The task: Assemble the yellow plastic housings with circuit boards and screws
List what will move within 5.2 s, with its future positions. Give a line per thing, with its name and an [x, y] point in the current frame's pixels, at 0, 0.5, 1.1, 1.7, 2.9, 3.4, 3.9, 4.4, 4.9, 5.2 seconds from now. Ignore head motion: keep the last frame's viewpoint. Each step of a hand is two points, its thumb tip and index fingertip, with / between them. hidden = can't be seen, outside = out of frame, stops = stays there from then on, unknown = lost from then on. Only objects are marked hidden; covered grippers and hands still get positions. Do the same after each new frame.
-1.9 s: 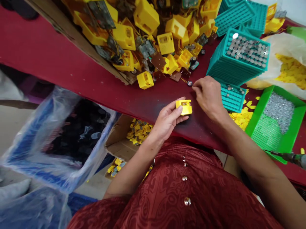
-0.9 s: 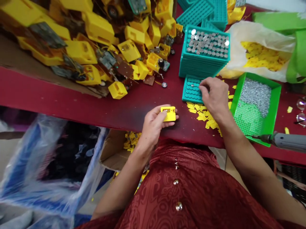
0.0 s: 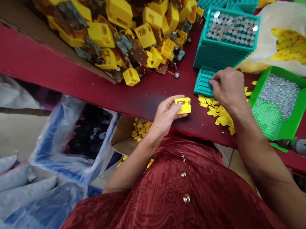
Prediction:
yellow plastic housing: [183, 106] [187, 105] [193, 108] [196, 110] [202, 112] [199, 112] [202, 115] [209, 119] [211, 118] [214, 117]
left hand: [183, 103]/[184, 97] [190, 105]/[189, 96] [197, 113]/[195, 101] [201, 107]/[201, 103] [203, 111]/[203, 103] [204, 109]/[204, 105] [207, 110]/[205, 106] [216, 117]/[212, 111] [221, 122]/[210, 107] [224, 118]/[213, 106]
right hand: [207, 82]/[210, 85] [190, 104]/[188, 106] [191, 108]/[198, 104] [209, 106]/[207, 108] [215, 111]/[210, 111] [213, 113]/[208, 113] [212, 116]/[208, 116] [216, 115]/[216, 118] [220, 117]/[214, 118] [223, 116]/[217, 118]

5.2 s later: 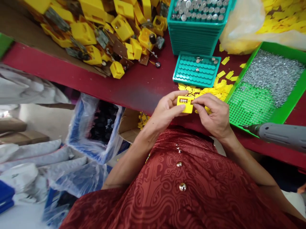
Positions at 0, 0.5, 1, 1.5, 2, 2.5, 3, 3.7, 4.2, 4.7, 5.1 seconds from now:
yellow plastic housing: [185, 104] [184, 99] [171, 93] [169, 83] [168, 84] [163, 80] [164, 80] [163, 79] [166, 85] [171, 89] [174, 95]
left hand: [190, 104]/[188, 93] [190, 95]/[188, 91] [174, 89]/[177, 87] [171, 84]/[175, 81] [170, 83]/[171, 76] [163, 77]/[163, 70] [158, 77]/[163, 69] [156, 72]/[165, 66] [159, 76]/[173, 69] [165, 79]/[177, 73] [172, 87]/[181, 79]
right hand: [194, 103]/[189, 105] [196, 99]/[194, 96] [173, 99]/[175, 87] [170, 89]/[172, 82] [168, 91]/[171, 77] [169, 97]/[166, 87] [170, 96]/[167, 91] [175, 86]/[171, 85] [180, 87]/[178, 85] [181, 92]/[175, 91] [187, 94]/[185, 96]

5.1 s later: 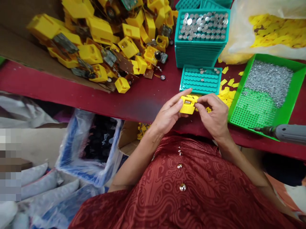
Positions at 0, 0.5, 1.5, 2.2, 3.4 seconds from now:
yellow plastic housing: [188, 105] [188, 102] [186, 98] [181, 94] [174, 101]
left hand: [187, 99]/[192, 90] [193, 110]/[186, 94] [191, 101]/[188, 92] [185, 91]/[182, 89] [174, 95]/[178, 92]
right hand: [197, 103]/[196, 105] [187, 107]/[186, 98] [185, 100]/[182, 100] [184, 97]/[180, 94] [190, 99]/[192, 96]

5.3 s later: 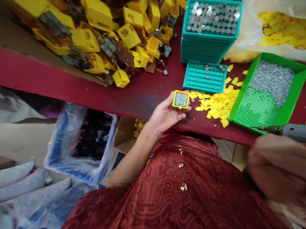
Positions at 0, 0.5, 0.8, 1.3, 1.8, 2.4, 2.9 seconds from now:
yellow plastic housing: [181, 100] [194, 106] [191, 112] [193, 113] [195, 115] [196, 116] [222, 130]
small grey-green circuit board: [181, 100] [194, 106] [191, 112] [193, 113] [195, 115] [196, 116] [221, 130]
grey electric screwdriver: [294, 132] [294, 132] outside outside outside outside outside
left hand: [176, 88]/[188, 89] [190, 95]/[203, 97] [193, 106]/[201, 103] [192, 108]/[199, 106] [191, 109]/[203, 107] [190, 109]/[204, 111] [233, 124]/[228, 117]

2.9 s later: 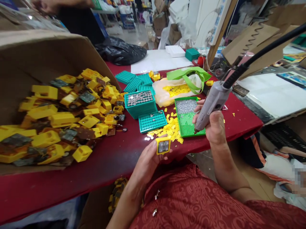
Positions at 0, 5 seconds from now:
grey electric screwdriver: [212, 104] [174, 127]
left hand: [161, 139]/[167, 136] [162, 137]/[170, 144]
right hand: [213, 109]/[198, 104] [189, 125]/[163, 119]

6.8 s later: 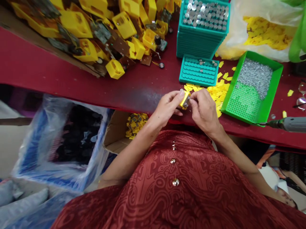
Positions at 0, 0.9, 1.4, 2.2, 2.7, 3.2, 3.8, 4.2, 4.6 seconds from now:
yellow plastic housing: [185, 99] [182, 92] [173, 78] [181, 93] [178, 90] [181, 95] [187, 97] [189, 102] [191, 102]
small grey-green circuit board: [186, 102] [179, 87] [176, 79] [183, 94] [186, 92] [190, 95] [200, 101] [206, 93] [205, 90]
left hand: [187, 91]/[189, 98] [181, 88]/[183, 85] [168, 69]/[170, 66] [182, 84]/[183, 85] [176, 80]/[182, 85] [179, 83]/[186, 87] [182, 89]/[192, 89] [186, 89]/[192, 97] [189, 90]/[194, 98]
right hand: [191, 100]/[190, 104] [185, 93]/[186, 97] [194, 94]/[193, 97] [188, 90]/[185, 92] [191, 92]/[189, 95] [192, 98]/[194, 93] [201, 102]/[201, 100] [209, 89]/[209, 87] [207, 88]/[209, 86]

